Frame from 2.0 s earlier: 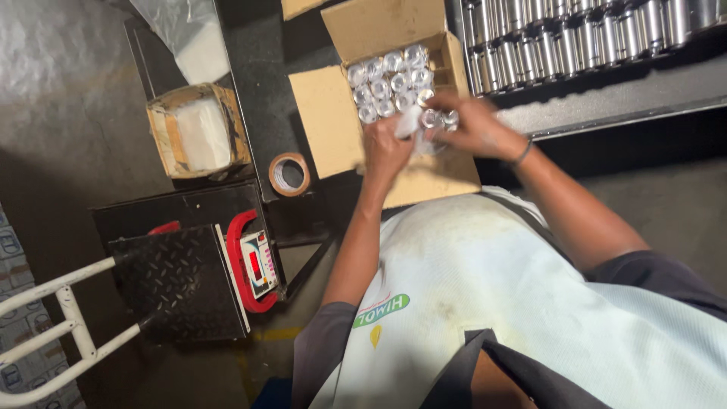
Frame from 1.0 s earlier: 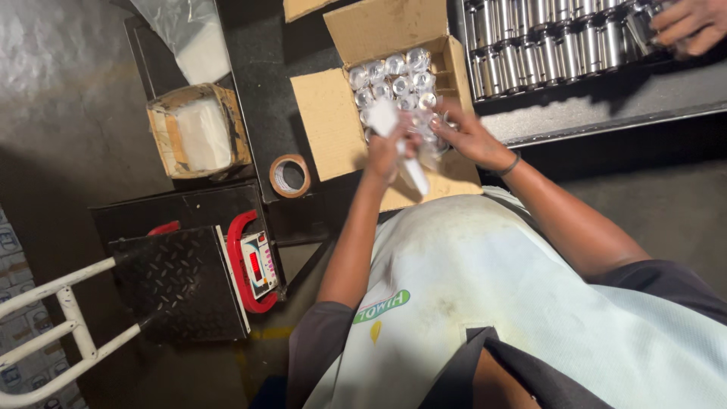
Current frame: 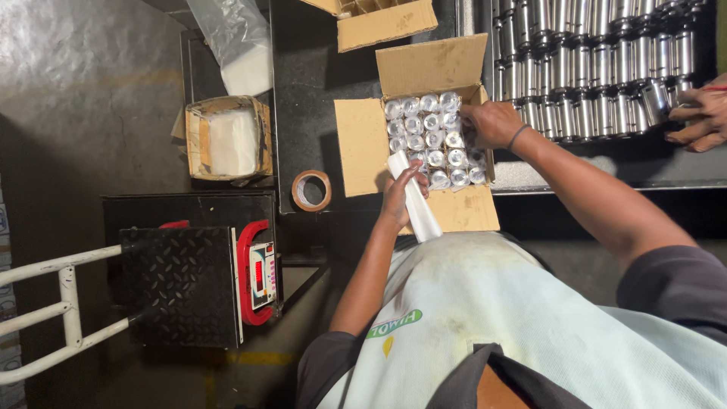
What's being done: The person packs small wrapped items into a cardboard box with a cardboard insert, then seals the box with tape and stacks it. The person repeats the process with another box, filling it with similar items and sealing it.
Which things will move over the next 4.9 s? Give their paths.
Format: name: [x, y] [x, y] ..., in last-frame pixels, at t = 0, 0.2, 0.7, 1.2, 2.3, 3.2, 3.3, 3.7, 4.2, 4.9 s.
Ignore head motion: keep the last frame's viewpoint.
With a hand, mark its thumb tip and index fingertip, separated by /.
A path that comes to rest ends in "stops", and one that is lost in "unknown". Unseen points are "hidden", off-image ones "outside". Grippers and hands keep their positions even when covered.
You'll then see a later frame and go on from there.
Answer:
bundle of small plastic bags: [413, 195] [413, 193] [413, 173] [405, 155] [410, 189] [416, 192] [415, 192] [415, 194] [412, 177] [414, 154]
steel cylinder part: [470, 127] [471, 132] [472, 145] [474, 161] stops
steel cylinder part: hidden hidden hidden [564, 70] [459, 128] [468, 132] [469, 134] [469, 135] [471, 124] [471, 124]
small clear plastic bag: hidden hidden [462, 176] [430, 147] [455, 132] [468, 134] [469, 136] [469, 137] [471, 124] [471, 124]
left hand: [418, 168]/[424, 162] [421, 168]/[426, 163] [434, 156]/[431, 154] [427, 153]/[418, 161] [419, 158]/[419, 168] [423, 177]/[432, 169] [420, 176]/[429, 168] [420, 179]/[428, 171] [409, 157]/[418, 149] [426, 153]/[417, 156]
right hand: [474, 142]/[471, 121] [451, 147]/[460, 128] [467, 159]/[475, 155] [523, 88]/[559, 69] [458, 134]/[463, 123] [471, 134]/[453, 103] [460, 146]/[455, 116] [465, 135]/[451, 97] [433, 163]/[439, 150] [552, 80]/[585, 70]

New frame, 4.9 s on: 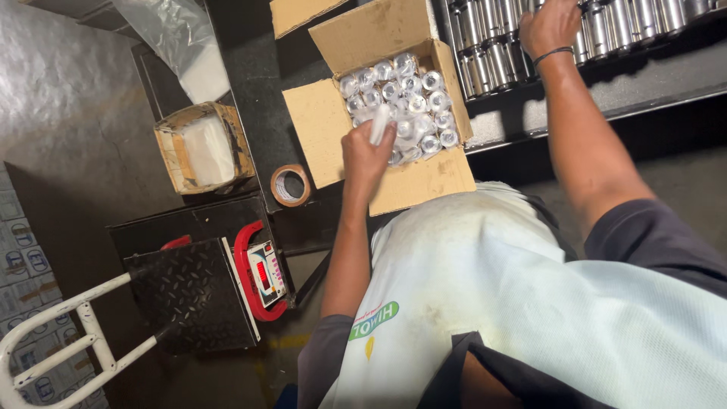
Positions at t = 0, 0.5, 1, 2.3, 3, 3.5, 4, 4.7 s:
white cardboard box with dividers: [395, 108] [395, 108] [395, 108] [378, 158] [386, 162] [386, 160] [397, 152] [390, 157]
brown tape roll: [290, 185] [290, 185] [290, 185] [290, 185] [290, 185] [290, 185] [293, 188] [383, 139]
bundle of small plastic bags: [379, 125] [433, 124] [358, 177] [305, 172] [353, 178] [374, 191] [361, 200] [385, 189]
steel cylinder part: [538, 11] [426, 105] [478, 40] [412, 127] hidden hidden hidden hidden
small clear plastic bag: [406, 127] [400, 114] [472, 36] [412, 127] hidden hidden hidden hidden
left hand: [391, 122]/[385, 127] [428, 119]/[430, 116] [363, 150]/[369, 157] [344, 173]/[286, 155] [368, 168]/[362, 134] [391, 174]/[379, 151] [407, 164]/[394, 141] [418, 180]/[383, 148]
right hand: [517, 7]/outside [439, 119]/[434, 104] [484, 72]/[508, 52] [401, 125]/[417, 99] [426, 180]/[447, 140] [408, 159]/[391, 132] [321, 191]/[307, 177] [358, 121]/[361, 121]

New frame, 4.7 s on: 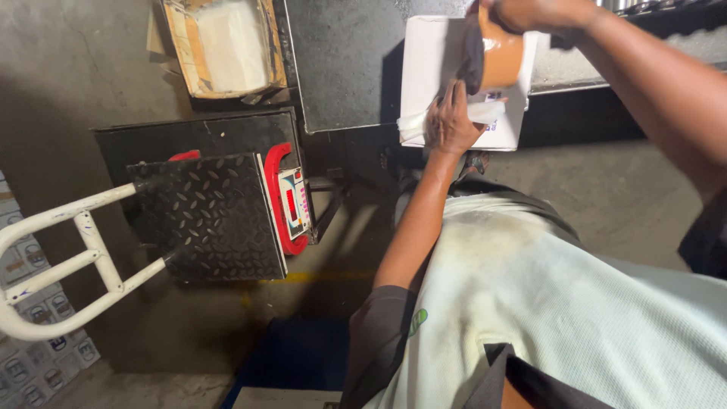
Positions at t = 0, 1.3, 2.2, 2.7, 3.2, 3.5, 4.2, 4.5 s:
white cardboard box with dividers: [466, 82] [458, 100] [470, 101] [475, 83] [476, 89] [333, 145] [235, 184] [225, 194]
brown tape roll: [493, 48] hidden [414, 171] [346, 91] stops
bundle of small plastic bags: [450, 120] [413, 190] [378, 209] [410, 171] [426, 169] [383, 204] [294, 276] [208, 264]
left hand: [491, 114]/[463, 68] [456, 139]/[441, 130] [392, 189]/[391, 189] [404, 141]/[405, 142] [438, 172]/[424, 163] [369, 217]/[328, 224] [259, 267]/[272, 255] [197, 250]/[193, 244]
right hand: [459, 20]/[460, 21] [403, 106]/[408, 79] [403, 175]/[410, 171] [476, 63]/[476, 51] outside/[466, 15] [279, 71]/[288, 88] [217, 119]/[224, 122] [153, 139]/[158, 146]

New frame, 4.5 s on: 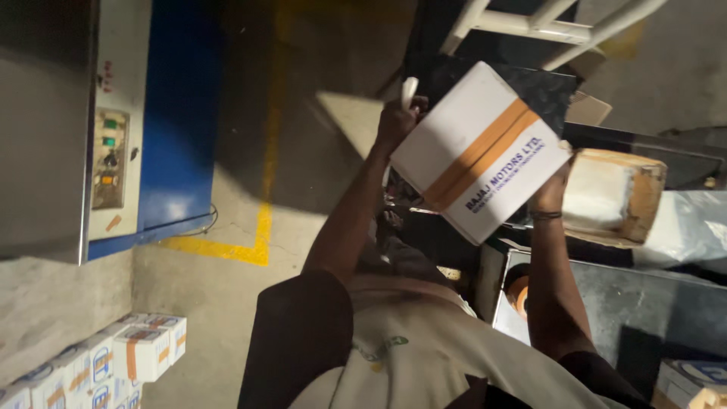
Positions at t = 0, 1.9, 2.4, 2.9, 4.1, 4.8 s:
white cardboard box with dividers: [479, 153] outside outside outside hidden hidden
cardboard box with dividers: hidden hidden hidden hidden outside [670, 377]
bundle of small plastic bags: [408, 95] hidden [167, 392] outside [338, 294] [382, 305]
left hand: [432, 95]/[437, 90] outside [140, 396]/[147, 388] outside/[229, 405] [353, 309]/[344, 298] [400, 312]/[391, 302]
right hand: [577, 131]/[560, 119] outside unknown

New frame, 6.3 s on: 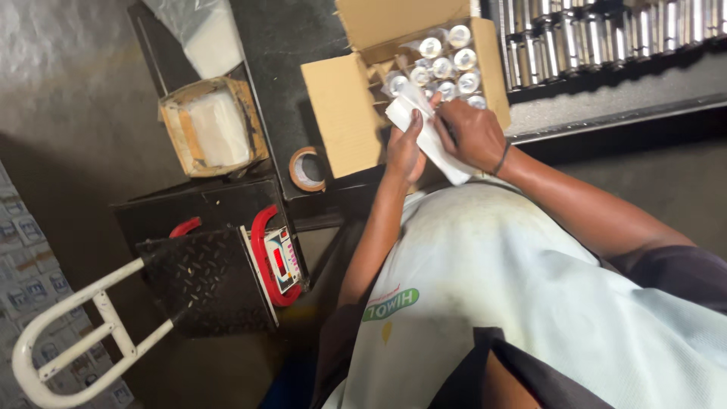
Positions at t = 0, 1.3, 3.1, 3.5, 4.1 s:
bundle of small plastic bags: [427, 139] [451, 147] [399, 133] [402, 128] [394, 157]
left hand: [419, 111]/[427, 96] [463, 123]/[466, 116] [424, 124]/[417, 127] [418, 122]/[411, 133] [396, 123]/[405, 128]
right hand: [435, 118]/[440, 110] [476, 121]/[473, 106] [466, 98]/[477, 57] unknown

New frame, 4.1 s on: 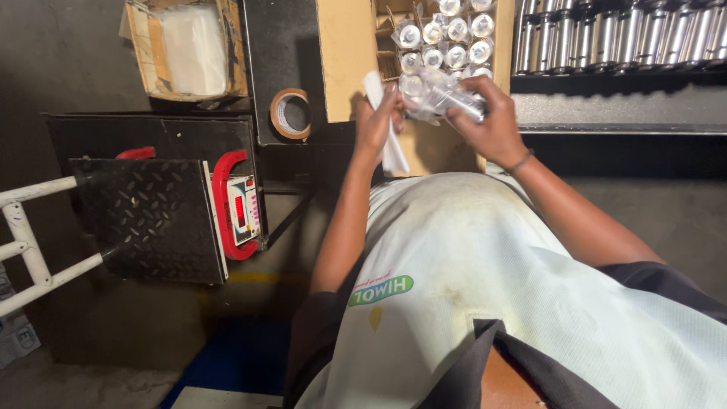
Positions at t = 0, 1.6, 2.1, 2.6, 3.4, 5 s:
bundle of small plastic bags: [385, 123] [410, 101] [414, 106] [418, 106] [362, 147] [411, 88]
steel cylinder part: hidden hidden hidden [576, 24] [394, 103] hidden
small clear plastic bag: hidden [443, 105] [446, 104] [450, 103] [390, 108] hidden
left hand: [395, 87]/[402, 95] [428, 100]/[415, 106] [434, 102]/[419, 110] [439, 100]/[424, 106] [347, 110]/[357, 122] [429, 84]/[415, 99]
right hand: [446, 113]/[451, 91] [559, 97]/[589, 78] unknown

